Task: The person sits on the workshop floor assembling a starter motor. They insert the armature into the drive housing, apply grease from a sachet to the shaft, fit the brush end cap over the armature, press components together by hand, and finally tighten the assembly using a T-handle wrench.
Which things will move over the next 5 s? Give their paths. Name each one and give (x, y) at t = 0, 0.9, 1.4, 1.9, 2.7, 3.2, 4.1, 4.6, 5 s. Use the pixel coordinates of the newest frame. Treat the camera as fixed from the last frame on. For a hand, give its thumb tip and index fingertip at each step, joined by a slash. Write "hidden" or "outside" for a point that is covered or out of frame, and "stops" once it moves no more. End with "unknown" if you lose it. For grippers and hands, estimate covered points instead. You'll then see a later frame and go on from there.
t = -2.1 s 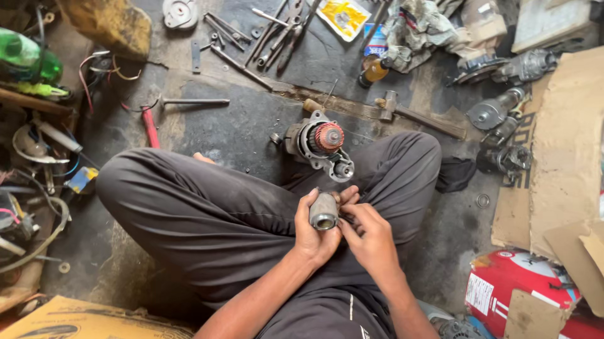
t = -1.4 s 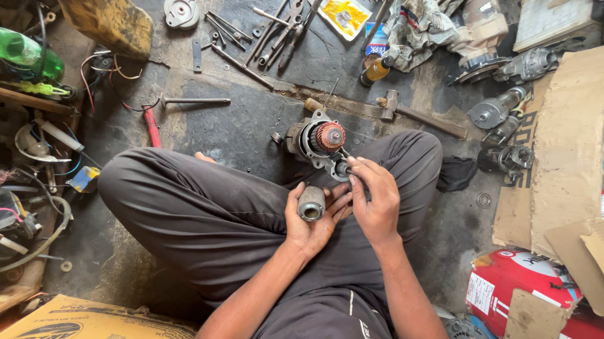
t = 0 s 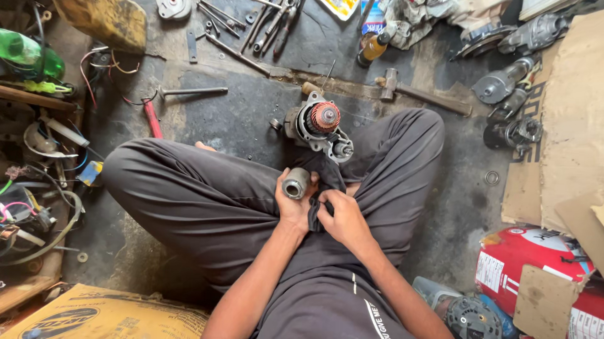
cylindrical metal solenoid: (296, 184) (311, 192) (382, 205) (407, 182) (396, 169) (389, 167) (369, 156) (351, 152) (347, 149)
black rag: (326, 184) (464, 183) (450, 171) stops
left hand: (286, 169)/(304, 177) (298, 172)/(334, 189) (354, 186)/(346, 166) (357, 161)/(355, 149) (384, 189)/(383, 177) (362, 178)/(356, 170) (344, 161)/(339, 138) (340, 171)/(334, 161) (332, 161)/(343, 166)
right hand: (321, 206)/(323, 198) (478, 204)/(486, 187) (383, 227)/(386, 174) (439, 177)/(401, 160) (424, 162)/(386, 156) (393, 171)/(395, 146) (359, 168)/(378, 136) (345, 167)/(354, 133) (342, 161)/(349, 129)

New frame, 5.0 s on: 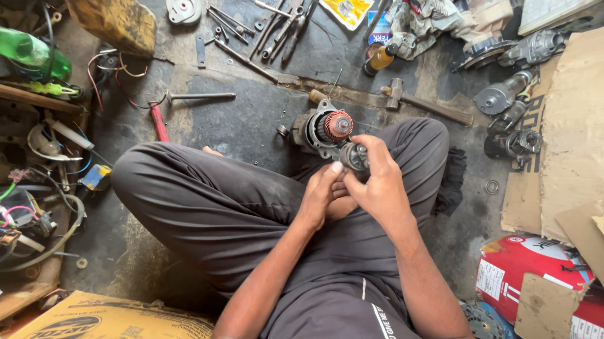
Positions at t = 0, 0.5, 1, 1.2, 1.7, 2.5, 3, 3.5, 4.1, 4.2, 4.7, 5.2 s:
cylindrical metal solenoid: (354, 156) hidden hidden hidden hidden (302, 121) (305, 121) (305, 123) (320, 127) (321, 128) (337, 143) (322, 145)
starter drive housing with armature: (333, 130) (332, 130) (330, 131) (326, 132) (315, 113) (331, 132) (333, 133) (333, 133) (341, 133) (341, 131) (342, 128) (339, 126)
left hand: (336, 168)/(347, 173) (360, 178)/(365, 136) (322, 162)/(338, 143) (315, 161)/(332, 148) (346, 147)/(344, 140) (319, 124)/(307, 119) (324, 127)/(309, 118) (324, 129)/(311, 120) (333, 136)/(318, 115) (336, 137)/(321, 115) (351, 152)/(335, 131) (339, 155)/(324, 136)
right hand: (348, 169)/(357, 137) (344, 169)/(366, 141) (320, 155)/(341, 157) (316, 160)/(329, 162) (331, 140)/(338, 127) (365, 140)/(366, 125) (341, 149)/(345, 131) (340, 149)/(347, 129) (361, 131)/(355, 108) (359, 102)/(352, 87) (248, 52)/(241, 52) (256, 74)/(253, 68)

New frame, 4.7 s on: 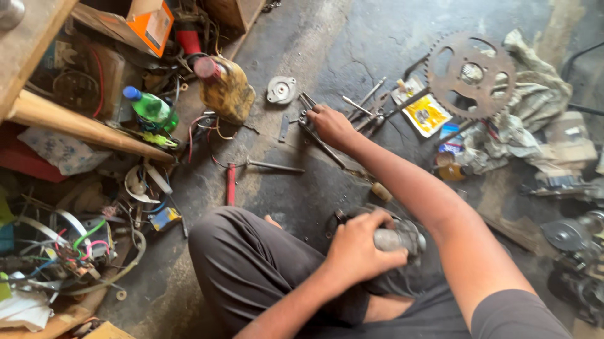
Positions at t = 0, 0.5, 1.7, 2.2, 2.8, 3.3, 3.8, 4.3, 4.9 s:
cylindrical metal solenoid: (390, 239) (375, 238) (390, 290) (383, 277) (342, 213) (335, 203) (334, 205) (337, 206) (354, 214)
starter drive housing with armature: (408, 240) (399, 241) (396, 256) (395, 248) (374, 226) (360, 216) (362, 218) (367, 220) (381, 227)
small screw: hidden hidden hidden hidden (387, 238) (376, 225) (368, 227) hidden hidden
left hand: (403, 254)/(389, 225) (391, 254)/(378, 228) (409, 307)/(395, 270) (401, 292)/(385, 258) (362, 220)/(354, 208) (351, 193)/(344, 197) (350, 194)/(343, 201) (359, 212)/(345, 203) (374, 221)/(360, 209)
right hand: (316, 123)/(310, 120) (320, 146)/(319, 140) (354, 217)/(346, 214) (341, 206)/(336, 200) (402, 245)/(403, 237) (385, 229)/(389, 224) (370, 232)/(378, 229) (372, 234)/(379, 231) (404, 181)/(399, 180)

